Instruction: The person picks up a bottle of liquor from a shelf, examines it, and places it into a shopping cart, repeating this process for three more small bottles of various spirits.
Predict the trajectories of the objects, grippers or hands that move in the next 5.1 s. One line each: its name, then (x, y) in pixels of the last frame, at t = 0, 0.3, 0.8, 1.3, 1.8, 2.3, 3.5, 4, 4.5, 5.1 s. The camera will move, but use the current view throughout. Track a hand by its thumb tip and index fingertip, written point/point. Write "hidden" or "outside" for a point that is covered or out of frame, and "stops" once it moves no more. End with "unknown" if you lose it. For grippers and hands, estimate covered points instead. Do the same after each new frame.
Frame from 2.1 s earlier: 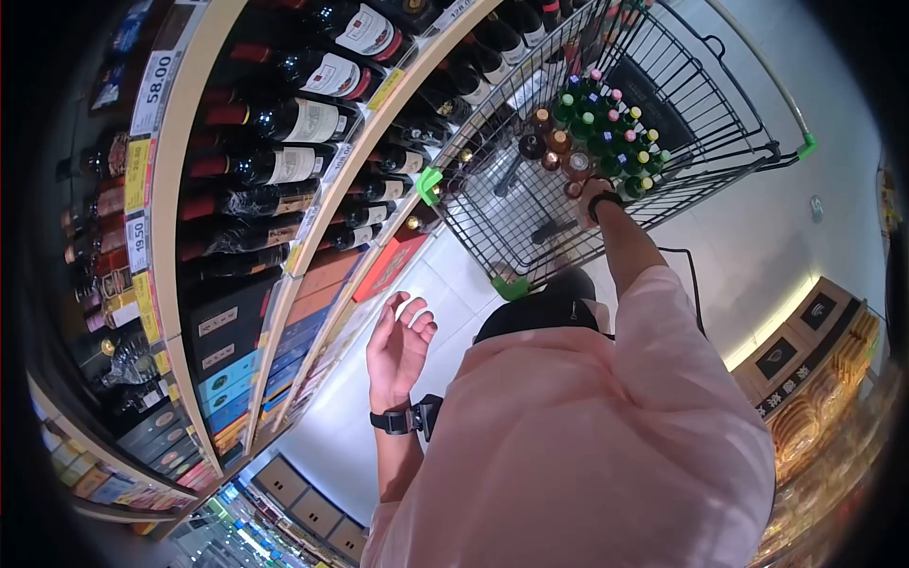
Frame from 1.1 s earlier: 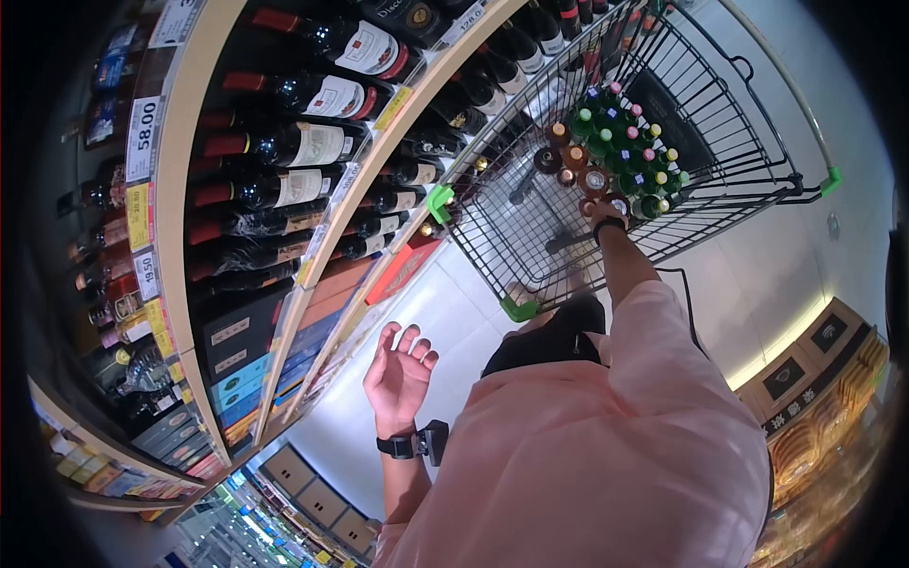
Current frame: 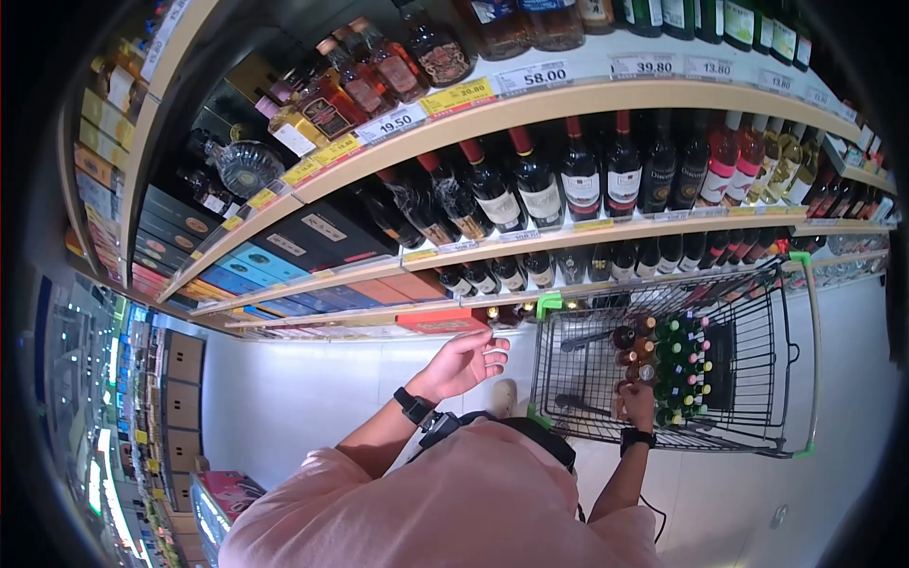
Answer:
left hand: (486, 332)/(493, 337) (468, 333)/(472, 327) (413, 292)/(417, 285) (380, 278)/(382, 277) (349, 280)/(350, 284) (327, 285)/(328, 285) (319, 282)/(323, 282) stops
right hand: (624, 388)/(625, 392) (623, 388)/(619, 386) (573, 368)/(573, 363) (550, 347)/(547, 337) (332, 124)/(339, 119) (290, 117)/(307, 77) (297, 127)/(314, 88) (291, 139)/(305, 91) (298, 132)/(308, 91) (286, 136)/(296, 89)

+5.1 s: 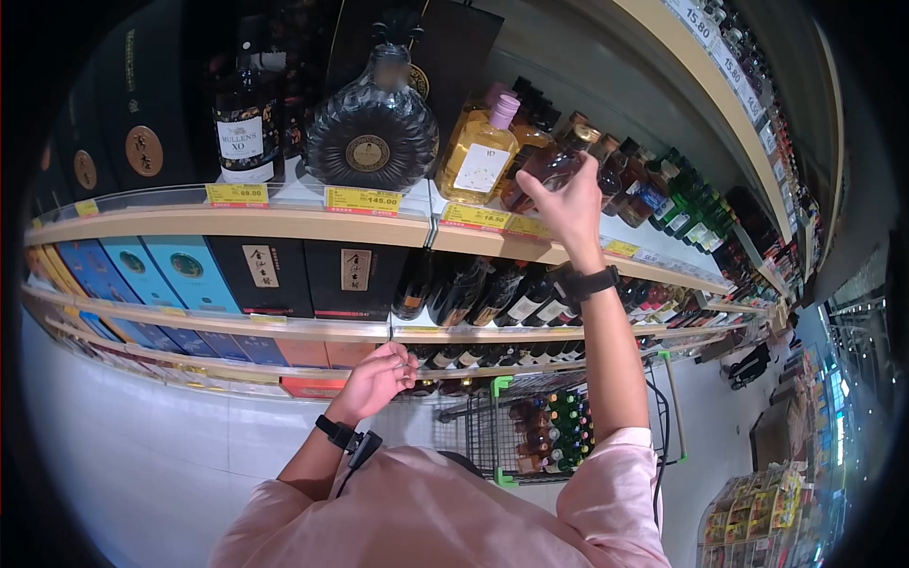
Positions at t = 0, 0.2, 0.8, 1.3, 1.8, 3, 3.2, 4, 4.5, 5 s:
flat amber whisky bottle with black label: (545, 173) (580, 160) (530, 283) (536, 306) (542, 310) (586, 416) (580, 435) (588, 451) (570, 449) (539, 443)
left hand: (396, 358)/(402, 359) (402, 354)/(405, 351) (505, 340)/(486, 272) (537, 354)/(507, 297) (524, 337)/(544, 318) (595, 399)/(609, 418) (596, 417)/(602, 433) (571, 418)/(567, 422) (537, 432)/(535, 431) (542, 443)/(540, 439)
right hand: (525, 177)/(579, 155) (576, 160)/(606, 146) (559, 296)/(542, 242) (573, 318)/(540, 264) (590, 320)/(561, 288) (641, 414)/(638, 416) (630, 431)/(626, 431) (614, 450)/(618, 452) (593, 441)/(597, 445) (561, 435)/(561, 436)

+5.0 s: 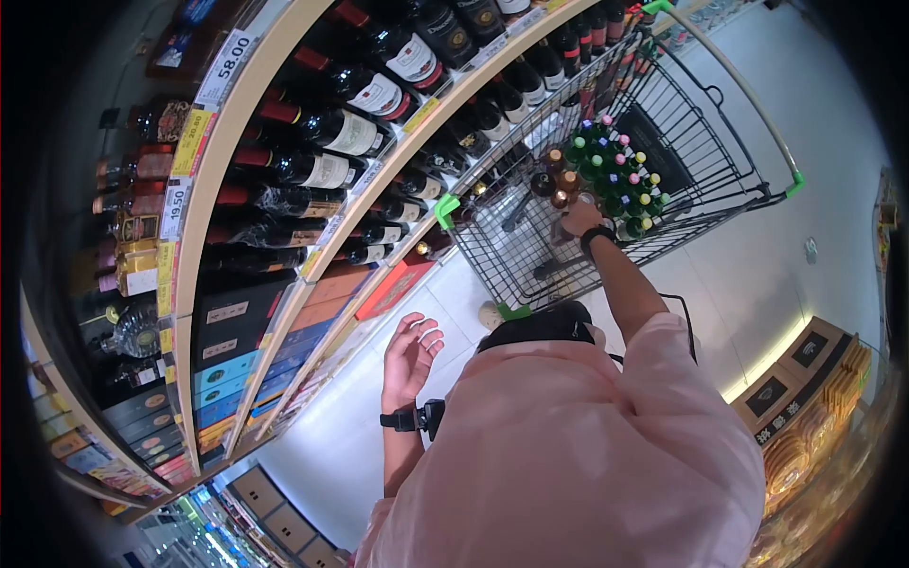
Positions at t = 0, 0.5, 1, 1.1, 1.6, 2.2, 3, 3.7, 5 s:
left hand: (414, 328)/(420, 316) (401, 352)/(408, 345) (399, 349)/(406, 342) (399, 349)/(405, 340) (404, 337)/(406, 330) (414, 324)/(415, 321) (372, 329)/(370, 306) (284, 346)/(284, 345) (258, 377)/(259, 374)
right hand: (568, 216)/(577, 212) (560, 221)/(568, 218) (558, 210)/(567, 210) (553, 210)/(564, 209) (563, 205)/(572, 203) (557, 200)/(561, 207) (551, 244)/(549, 240) (439, 232)/(439, 229) (131, 314)/(116, 287)

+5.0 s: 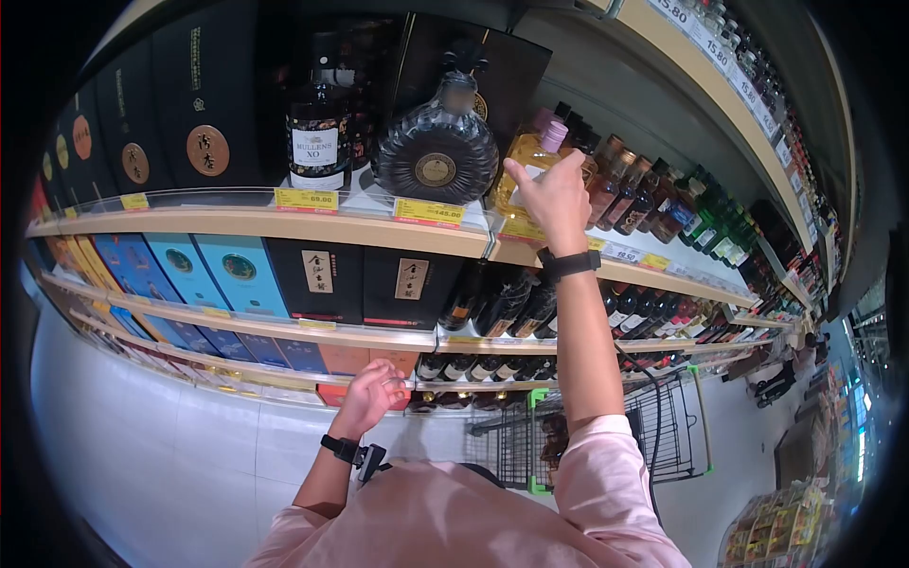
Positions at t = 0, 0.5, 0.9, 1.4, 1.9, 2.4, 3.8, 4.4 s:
yellow liquor bottle with pink cap: (525, 173) (529, 174) (601, 164) (661, 312) (612, 408) (616, 420) (673, 417) (660, 441)
left hand: (384, 369)/(388, 368) (372, 364)/(378, 365) (385, 364)/(392, 365) (451, 366)/(455, 366) (579, 399)/(577, 383) (614, 434)/(612, 425) (677, 431)/(672, 415) (649, 461)/(650, 430)
right hand: (512, 168)/(567, 164) (513, 173)/(564, 179) (606, 157)/(618, 163) (693, 321)/(666, 290) (631, 411)/(615, 395) (624, 423)/(619, 416) (680, 436)/(676, 433) (683, 444)/(685, 424)

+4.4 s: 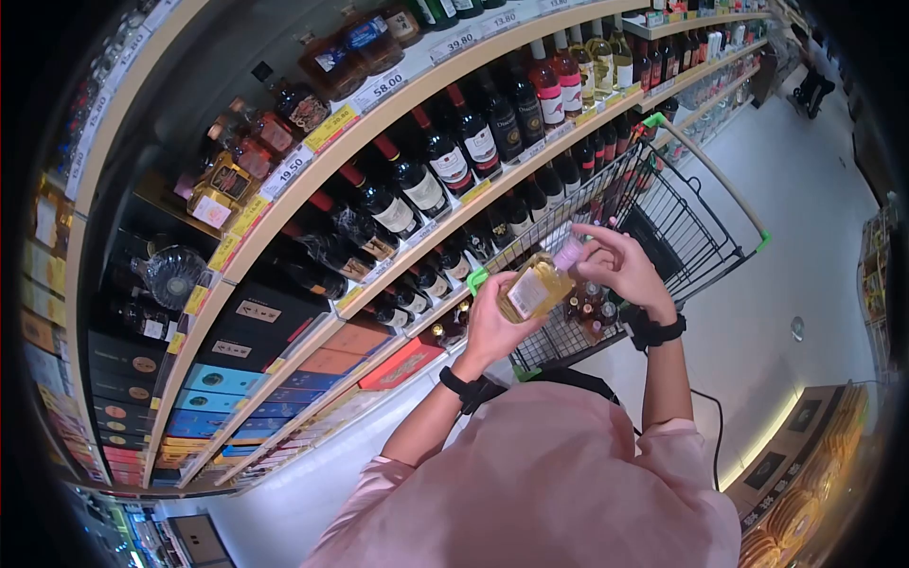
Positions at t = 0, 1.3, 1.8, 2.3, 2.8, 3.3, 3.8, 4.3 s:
yellow liquor bottle with pink cap: (537, 287) (596, 304) (570, 304) (554, 305) (547, 289) (540, 278) stops
left hand: (546, 321)/(515, 279) (465, 340)/(470, 331) (454, 349)/(459, 344) (437, 352)/(441, 347) (424, 361)/(427, 359) (426, 355)/(430, 357) (452, 345)/(454, 343) (476, 308)/(475, 303)
right hand: (583, 272)/(575, 236) (600, 298)/(610, 296) (572, 297)/(579, 299) (551, 297)/(563, 298) (544, 283)/(554, 282) (539, 273)/(547, 274) (557, 290)/(564, 288) (587, 304)/(587, 303)

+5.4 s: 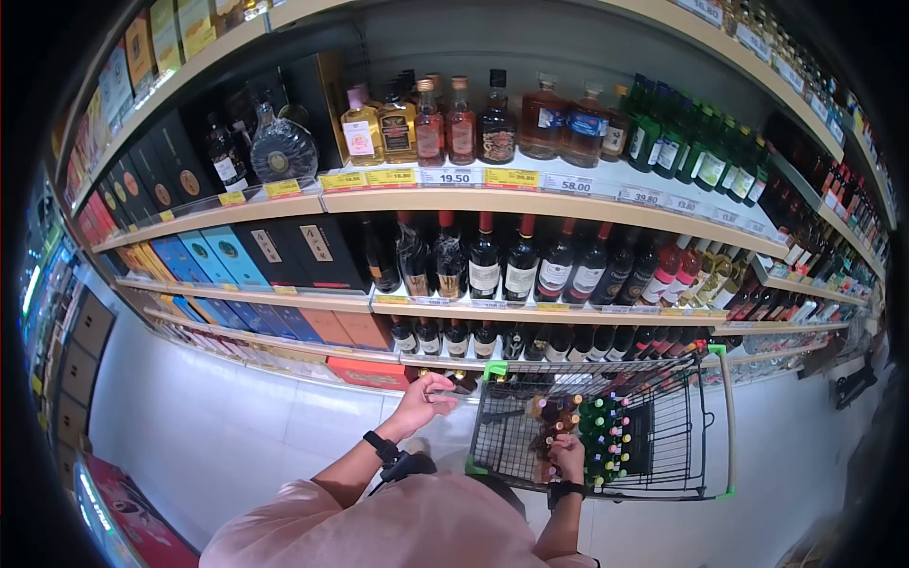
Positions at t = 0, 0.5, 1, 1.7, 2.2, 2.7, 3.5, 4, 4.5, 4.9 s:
slim reddish liquor bottle with copper cap: (429, 128) (429, 128) (429, 128) (429, 128) (429, 128) (427, 129) (421, 132) (441, 100) (517, 367) (521, 445)
left hand: (453, 401)/(450, 388) (406, 360)/(409, 353) (357, 334)/(362, 332) (339, 329)/(342, 325) (315, 330)/(319, 326) (305, 334)/(308, 332) (303, 335)/(308, 331) (311, 330)/(319, 328) (346, 331)/(354, 331) (377, 350)/(385, 352)
right hand: (555, 444)/(556, 440) (534, 425)/(535, 423) (501, 406)/(504, 402) (472, 328)/(474, 325) (418, 153)/(435, 150) (414, 102)/(440, 101) (404, 108)/(426, 101) (433, 60)/(460, 66) (517, 349)/(533, 358) (527, 436)/(535, 445)

